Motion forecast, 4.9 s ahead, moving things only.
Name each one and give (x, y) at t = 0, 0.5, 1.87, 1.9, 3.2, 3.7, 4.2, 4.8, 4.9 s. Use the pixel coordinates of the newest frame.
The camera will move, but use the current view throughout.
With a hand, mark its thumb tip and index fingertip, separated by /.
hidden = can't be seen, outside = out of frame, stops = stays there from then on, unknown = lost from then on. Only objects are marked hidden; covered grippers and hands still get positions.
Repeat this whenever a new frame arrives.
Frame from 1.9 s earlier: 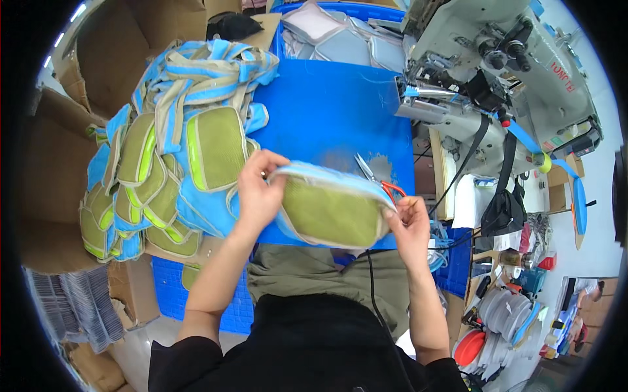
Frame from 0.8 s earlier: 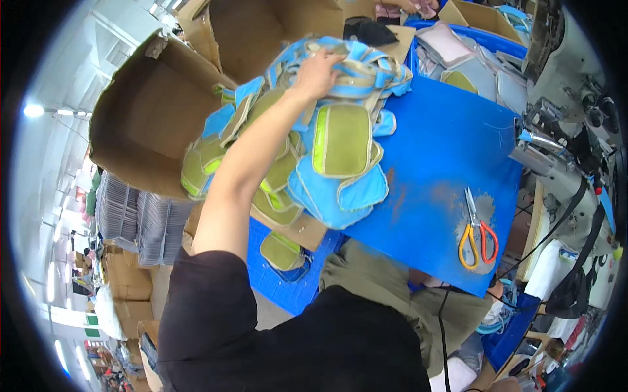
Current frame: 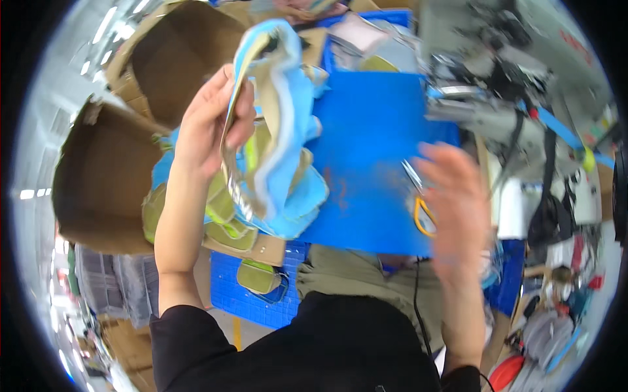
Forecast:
blue and beige zippered fabric loop: (275, 122) (387, 215) (365, 205) (366, 203) (398, 198) (345, 170) (347, 195) (352, 217) (350, 222)
left hand: (230, 81)/(248, 80) (346, 170)/(370, 173) (325, 111)/(353, 115) (328, 110)/(355, 115) (348, 163)/(371, 152) (313, 154)/(337, 135) (324, 175)/(323, 137) (338, 210)/(325, 165) (340, 213)/(326, 168)
right hand: (476, 214)/(462, 157) (436, 205)/(417, 207) (382, 266)/(375, 253) (387, 268)/(380, 250) (463, 215)/(450, 213) (400, 239)/(411, 219) (369, 232)/(383, 204) (368, 257)/(373, 238) (368, 264)/(374, 246)

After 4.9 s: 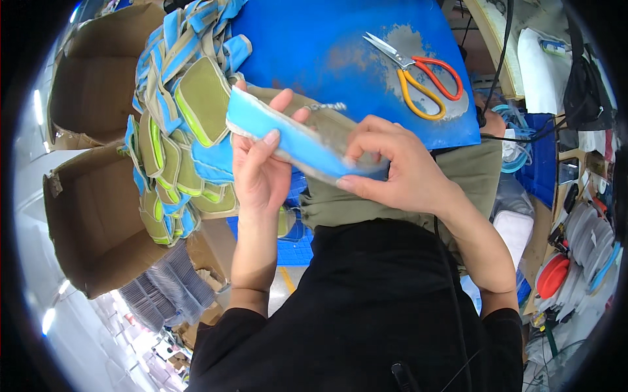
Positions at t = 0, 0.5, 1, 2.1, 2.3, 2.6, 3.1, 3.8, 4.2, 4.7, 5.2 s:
blue and beige zippered fabric loop: (302, 140) (296, 147) (288, 148) (298, 145) (294, 149) (309, 129) (316, 126) (315, 100) (317, 102) (332, 117) (333, 119)
left hand: (278, 135)/(248, 87) (279, 130)/(244, 89) (270, 132)/(231, 92) (274, 123)/(241, 81) (213, 88)/(246, 61) (211, 73)/(247, 46) (230, 77)/(262, 60) (224, 73)/(268, 50) (326, 116)/(344, 93) (309, 104)/(315, 86) (298, 105)/(304, 87)
right hand: (350, 187)/(350, 159) (330, 179)/(332, 160) (322, 170)/(337, 168) (343, 164)/(344, 157) (371, 203)/(372, 198) (405, 207)/(410, 200) (427, 205)/(425, 199) (429, 164)/(429, 158) (356, 136)/(358, 130) (366, 149)/(378, 102) (368, 156)/(361, 127)

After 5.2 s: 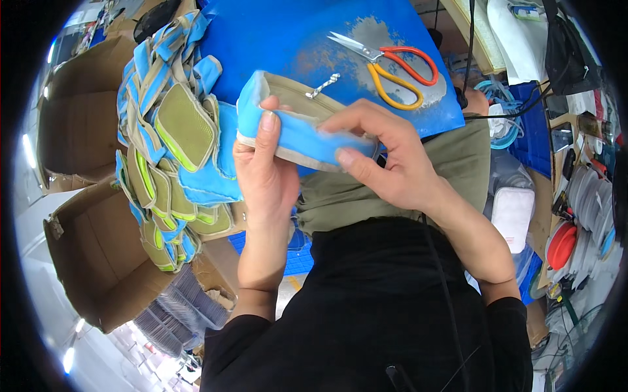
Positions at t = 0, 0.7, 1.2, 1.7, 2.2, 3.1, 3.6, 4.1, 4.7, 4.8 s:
blue and beige zippered fabric loop: (302, 127) (304, 138) (305, 137) (305, 136) (293, 129) (292, 124) (305, 115) (312, 127) (284, 198) (251, 214)
olive mesh panel with lime stripe: (185, 126) (185, 126) (185, 126) (185, 126) (185, 126) (185, 126) (185, 126) (185, 126) (144, 95) (150, 93)
left hand: (266, 120)/(270, 100) (268, 124)/(272, 105) (277, 130)/(281, 107) (291, 126)/(290, 100) (296, 123)/(286, 96) (309, 122)/(286, 83) (314, 109)/(307, 75) (195, 105)/(204, 82) (131, 101)/(128, 93) (130, 117)/(125, 106)
right hand: (343, 160)/(332, 131) (330, 168)/(342, 159) (324, 159)/(332, 142) (322, 145)/(331, 141) (318, 147)/(323, 141) (325, 141)/(326, 137) (339, 131)/(349, 130) (356, 151)/(354, 147) (340, 220)/(310, 219) (304, 211)/(276, 212)

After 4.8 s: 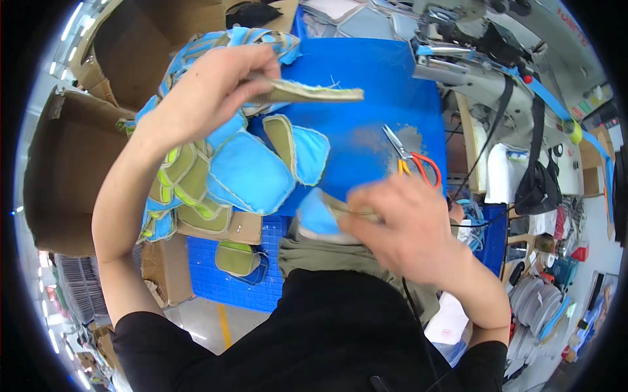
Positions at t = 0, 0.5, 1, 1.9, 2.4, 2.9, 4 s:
blue and beige zippered fabric loop: (329, 218) (368, 185) (374, 188) (368, 194) (369, 196) (374, 204) (379, 220)
olive mesh panel with lime stripe: (306, 92) (368, 133) (393, 144) (386, 158) (385, 165) (381, 179) (386, 191)
left hand: (260, 87)/(265, 77) (363, 153)/(368, 154) (374, 171)/(377, 168) (361, 184)/(355, 176) (361, 162)/(359, 158) (359, 181)/(351, 179) (358, 191)/(341, 191)
right hand: (367, 229)/(356, 221) (399, 179)/(400, 172) (406, 187)/(408, 179) (399, 198)/(403, 189) (399, 198)/(402, 191) (398, 203)/(407, 204) (408, 212)/(422, 215)

